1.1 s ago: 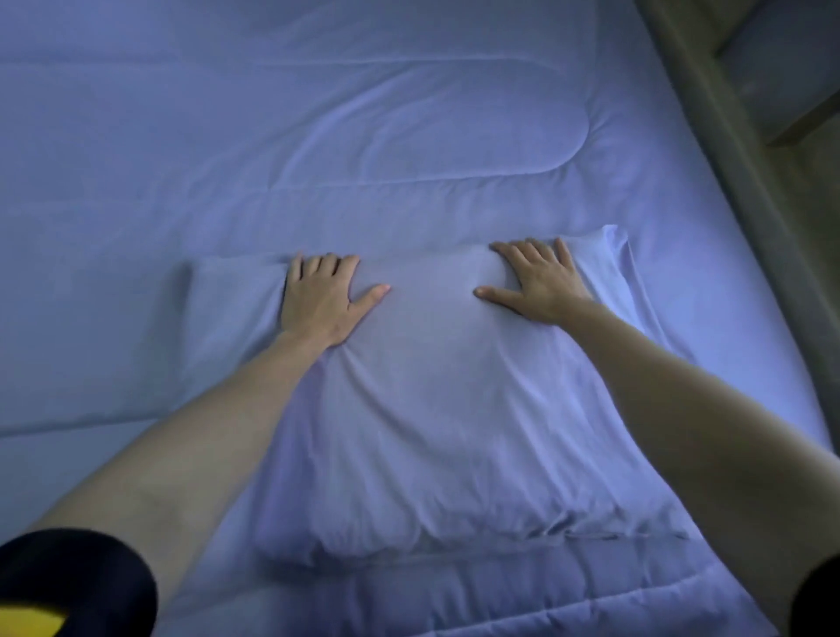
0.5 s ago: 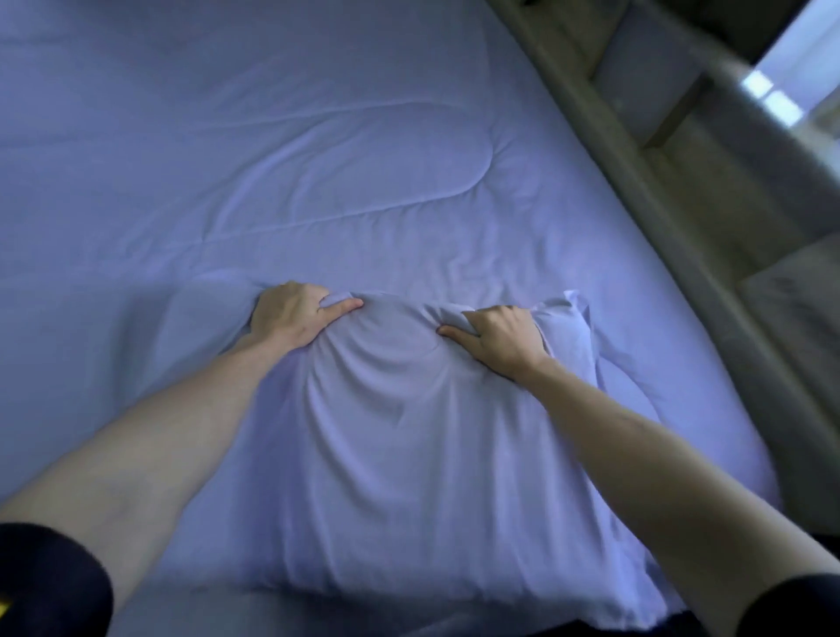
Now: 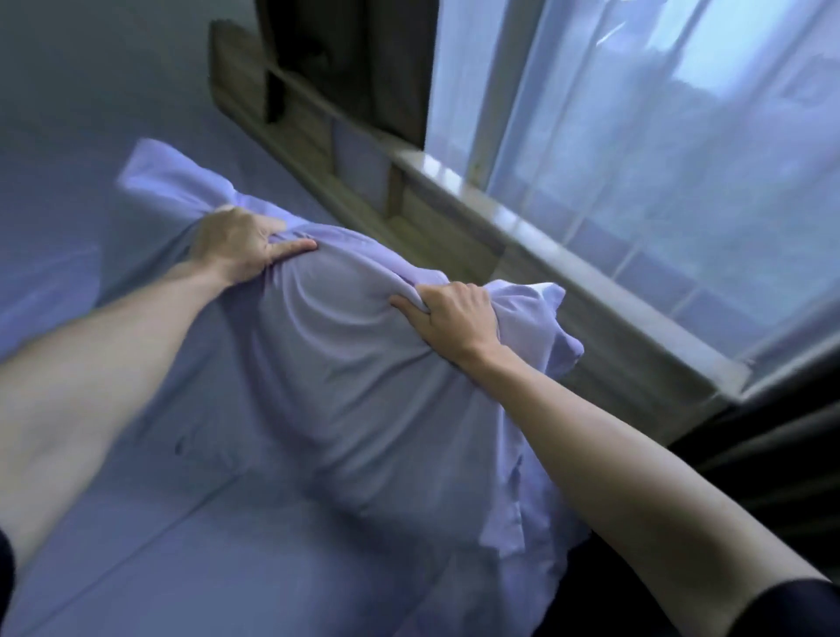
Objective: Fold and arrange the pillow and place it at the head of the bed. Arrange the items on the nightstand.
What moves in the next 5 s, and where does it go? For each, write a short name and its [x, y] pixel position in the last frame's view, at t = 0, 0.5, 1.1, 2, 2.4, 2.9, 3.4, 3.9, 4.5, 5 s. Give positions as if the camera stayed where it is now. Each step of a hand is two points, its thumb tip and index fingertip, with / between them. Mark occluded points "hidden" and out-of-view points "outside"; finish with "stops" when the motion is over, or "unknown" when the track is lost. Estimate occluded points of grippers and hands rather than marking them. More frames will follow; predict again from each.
lavender pillow: [348, 368] [462, 329] [465, 316] [464, 316] [465, 314] [455, 308] stops
left hand: [308, 244]/[277, 248] [466, 201]/[455, 192] [478, 199]/[464, 177] [491, 248]/[478, 205] [485, 278]/[475, 236] [528, 421]/[519, 347] outside/[674, 607] outside outside outside
right hand: [396, 298]/[431, 315] [517, 258]/[533, 267] [588, 236]/[594, 245] [541, 316]/[586, 261] [566, 324]/[609, 273] [633, 500]/[702, 445] outside outside outside outside

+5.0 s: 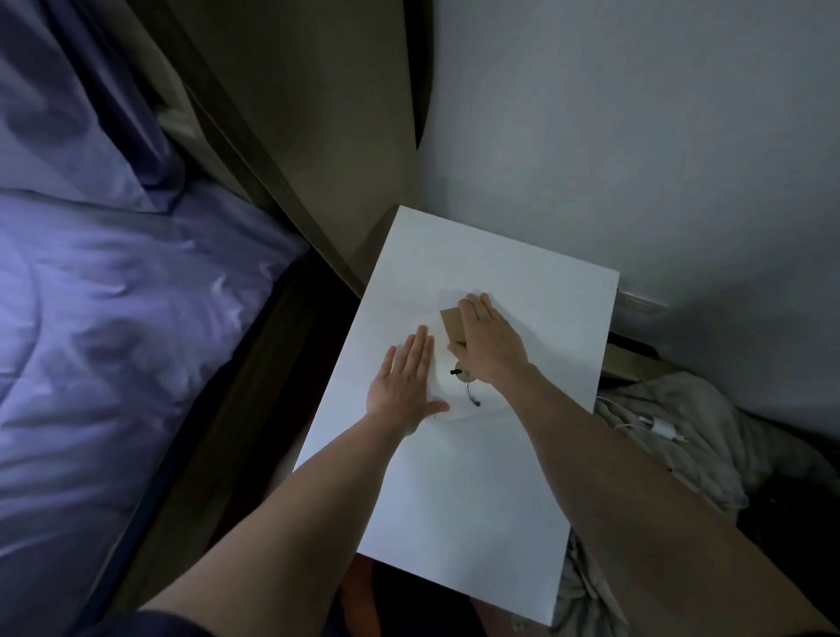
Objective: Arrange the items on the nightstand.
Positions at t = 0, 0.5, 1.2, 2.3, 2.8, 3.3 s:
small white picture frame: [466, 360] [467, 359] [466, 369] [469, 385] [473, 350] [480, 233]
left hand: [448, 397]/[425, 333] [447, 397]/[425, 333] [443, 437]/[419, 392] [429, 394]/[424, 345] [439, 367]/[431, 312] [452, 244]/[443, 198]
right hand: [451, 338]/[465, 295] [466, 358]/[488, 308] [492, 418]/[512, 388] [517, 412]/[525, 375] [509, 384]/[516, 345] [514, 259]/[513, 239]

